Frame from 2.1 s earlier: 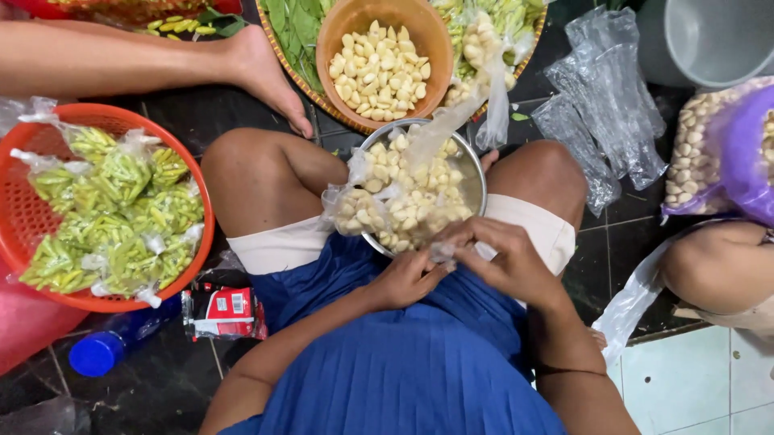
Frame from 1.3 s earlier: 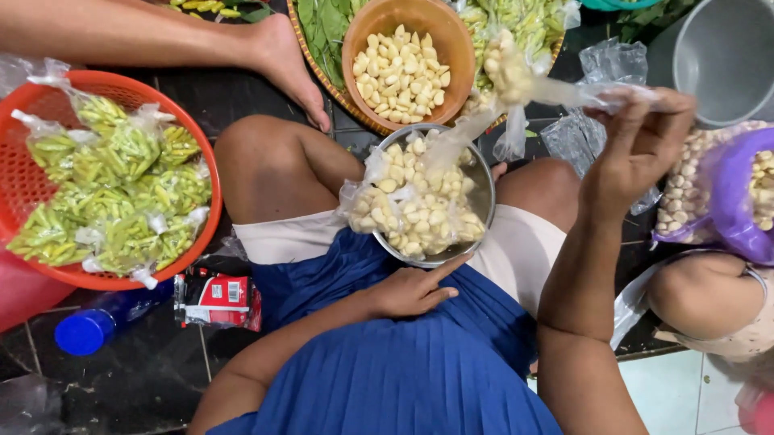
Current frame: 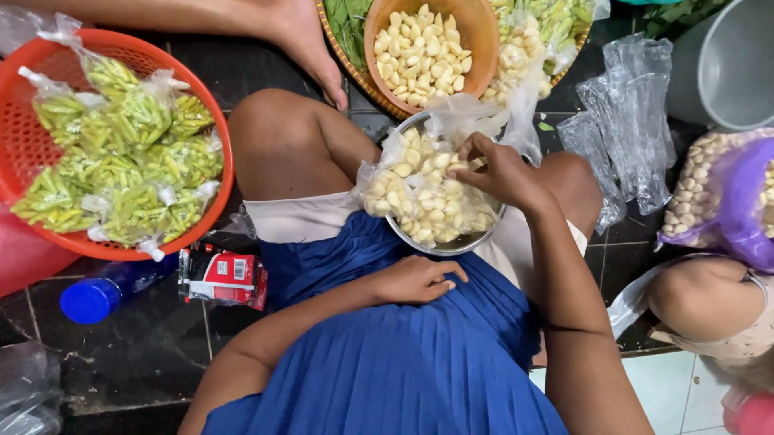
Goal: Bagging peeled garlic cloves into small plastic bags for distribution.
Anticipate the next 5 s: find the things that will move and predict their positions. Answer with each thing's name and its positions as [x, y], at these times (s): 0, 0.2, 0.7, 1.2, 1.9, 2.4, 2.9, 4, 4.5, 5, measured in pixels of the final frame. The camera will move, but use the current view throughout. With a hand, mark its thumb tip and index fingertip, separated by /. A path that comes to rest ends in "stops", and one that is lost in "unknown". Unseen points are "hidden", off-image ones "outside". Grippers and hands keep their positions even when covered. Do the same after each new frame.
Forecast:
small clear bag of garlic: hidden hidden [461, 165] [467, 263] [504, 193] [561, 9] [540, 39] stops
small clear bag of garlic: hidden hidden hidden hidden hidden hidden [454, 171] [450, 255] [467, 254] [446, 243]
left hand: [448, 285]/[460, 282] [448, 284]/[461, 281] [445, 281]/[457, 278] [453, 276]/[464, 249] [453, 278]/[460, 217] [454, 289]/[469, 281] [446, 285]/[458, 282] [443, 269]/[460, 238] [442, 261]/[442, 263] [433, 280]/[455, 266]
right hand: [456, 176]/[465, 159] [471, 192]/[472, 151] [467, 165]/[470, 147] [488, 268]/[485, 257] [636, 191]/[645, 188] [598, 73]/[599, 81] [459, 161]/[451, 150] [467, 276]/[458, 260] [540, 241]/[545, 224] [458, 266]/[441, 226]

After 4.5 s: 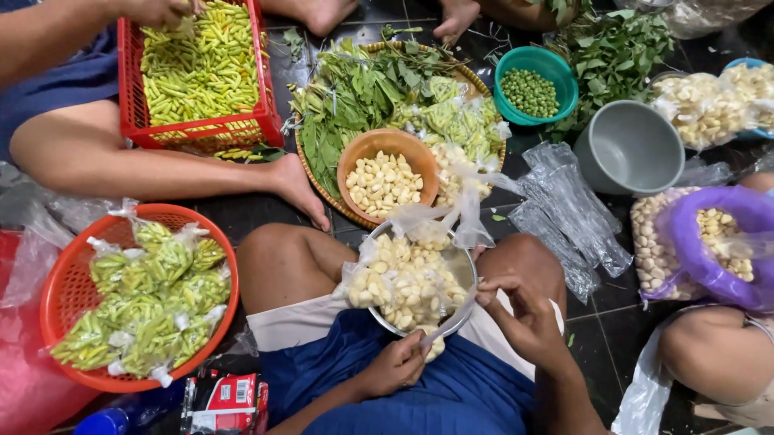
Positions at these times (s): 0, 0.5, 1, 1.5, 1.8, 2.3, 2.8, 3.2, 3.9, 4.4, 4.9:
small clear bag of garlic: [438, 336] [422, 333] [437, 287] [437, 172] [401, 146] [384, 153] [371, 135] [362, 153] [365, 150] [366, 142] [547, 131]
left hand: [426, 354]/[426, 355] [420, 372]/[437, 355] [422, 339]/[417, 326] [396, 287]/[402, 247] [405, 309]/[428, 281] [410, 309]/[425, 298] [412, 308]/[429, 296] [412, 311]/[429, 299] [411, 318]/[428, 308] [411, 316]/[429, 305] [408, 312]/[425, 303]
right hand: [481, 304]/[480, 290] [436, 352]/[416, 320] [475, 283]/[454, 272] [492, 167]/[491, 160] [437, 137]/[436, 135] [430, 134]/[427, 129] [416, 116]/[422, 117] [407, 121]/[413, 122] [426, 100]/[432, 101] [436, 84]/[437, 85] [674, 163]/[660, 171]

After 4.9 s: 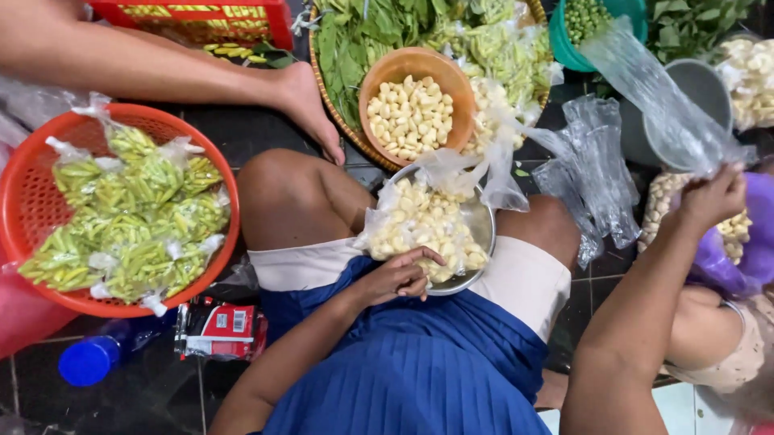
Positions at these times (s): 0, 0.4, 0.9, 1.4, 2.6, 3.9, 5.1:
small clear bag of garlic: hidden hidden [502, 132] [482, 259] [511, 221] [459, 90] [472, 143]
small clear bag of garlic: [663, 99] [623, 204] [623, 204] [623, 204] [623, 204] hidden hidden
left hand: [425, 271]/[445, 264] [427, 271]/[448, 266] [421, 273]/[442, 265] [430, 295]/[455, 266] [418, 268]/[443, 237] [424, 286]/[439, 280] [421, 284]/[440, 280]
right hand: [744, 161]/[724, 167] [642, 232]/[665, 218] [531, 153]/[529, 142] [495, 267]/[487, 271] [564, 213]/[533, 204] [524, 35]/[532, 34] [478, 119]/[484, 123]

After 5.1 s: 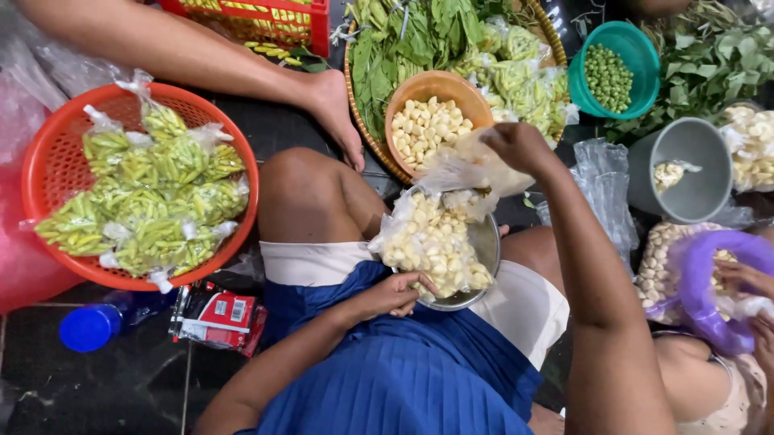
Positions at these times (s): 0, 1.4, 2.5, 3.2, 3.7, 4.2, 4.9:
small clear bag of garlic: [478, 163] [603, 216] [603, 216] [603, 216] [603, 216] [603, 216] hidden
small clear bag of garlic: hidden [510, 145] [420, 276] [499, 127] [470, 121] [481, 111] [491, 83]
left hand: [416, 296]/[436, 293] [410, 295]/[428, 291] [407, 263]/[406, 283] [427, 294]/[444, 285] [415, 282]/[430, 279] [413, 283]/[428, 282] [416, 288]/[430, 291]
right hand: [486, 141]/[491, 146] [531, 155]/[528, 159] [447, 307]/[436, 263] [515, 131]/[535, 126] [489, 117]/[496, 117] [508, 93]/[510, 95] [535, 56]/[539, 56]

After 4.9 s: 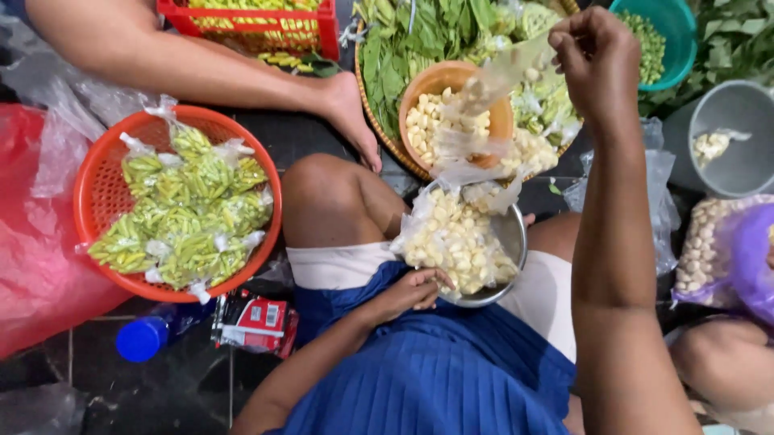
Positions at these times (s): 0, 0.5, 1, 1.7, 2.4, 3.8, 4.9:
small clear bag of garlic: [505, 73] [517, 59] [534, 64] [631, 206] [631, 206] [631, 206] hidden
small clear bag of garlic: [514, 150] [514, 150] [514, 150] [514, 150] [521, 140] [484, 138] [524, 97]
right hand: [555, 37]/[559, 37] [574, 31]/[579, 35] [585, 38]/[592, 35] [684, 247]/[711, 237] [533, 167]/[535, 151] [495, 146]/[501, 147] [579, 64]/[588, 64]

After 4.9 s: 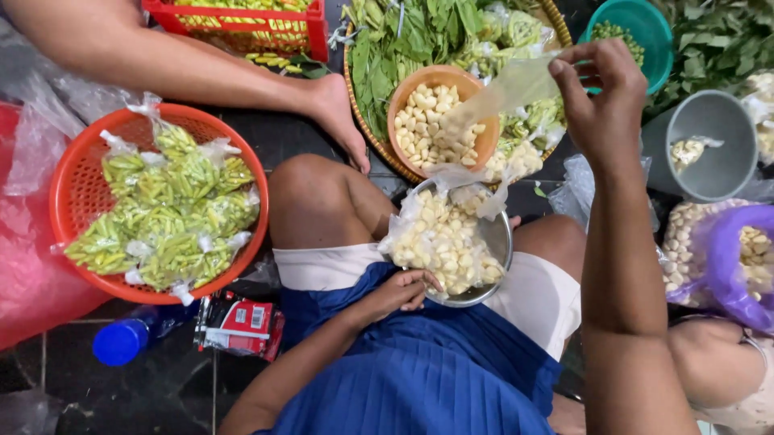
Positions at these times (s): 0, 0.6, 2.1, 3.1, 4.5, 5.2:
small clear bag of garlic: [505, 94] [622, 188] [618, 215] stops
small clear bag of garlic: [514, 163] [514, 163] [461, 139] [455, 135] [476, 97] [500, 100]
right hand: [557, 65]/[566, 65] [690, 228]/[715, 227] [462, 162]/[475, 132] [485, 121]/[488, 118] [517, 60]/[515, 53] [538, 47]/[539, 40]

